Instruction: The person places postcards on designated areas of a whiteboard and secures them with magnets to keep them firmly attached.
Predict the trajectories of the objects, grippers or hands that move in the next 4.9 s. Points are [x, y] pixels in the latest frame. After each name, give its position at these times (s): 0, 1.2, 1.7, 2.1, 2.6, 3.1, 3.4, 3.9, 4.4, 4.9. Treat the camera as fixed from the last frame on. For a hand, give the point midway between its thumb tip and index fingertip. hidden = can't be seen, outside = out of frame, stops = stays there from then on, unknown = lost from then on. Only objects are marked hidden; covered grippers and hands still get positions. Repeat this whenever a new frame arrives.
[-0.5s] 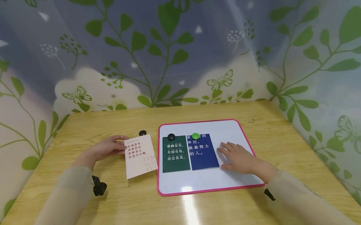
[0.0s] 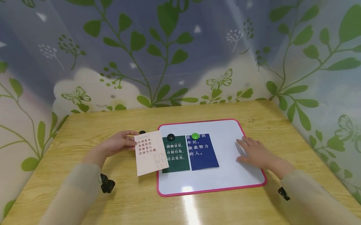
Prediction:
pale pink postcard with red text: [151, 153] [210, 143] [225, 145] [227, 148] stops
left hand: [141, 138] [195, 127] [209, 129] [213, 131] [214, 132] [205, 124] [175, 121] [146, 127] [145, 131] [144, 133]
right hand: [233, 148] [243, 146] [243, 145] unknown

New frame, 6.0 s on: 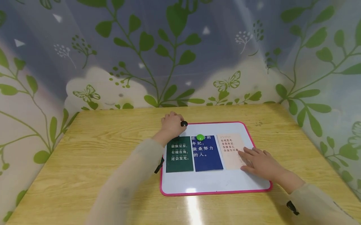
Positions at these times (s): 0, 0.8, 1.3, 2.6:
round black magnet: [184, 124] [208, 127] [220, 131] [228, 136]
left hand: [184, 124] [206, 127] [218, 130] [226, 135]

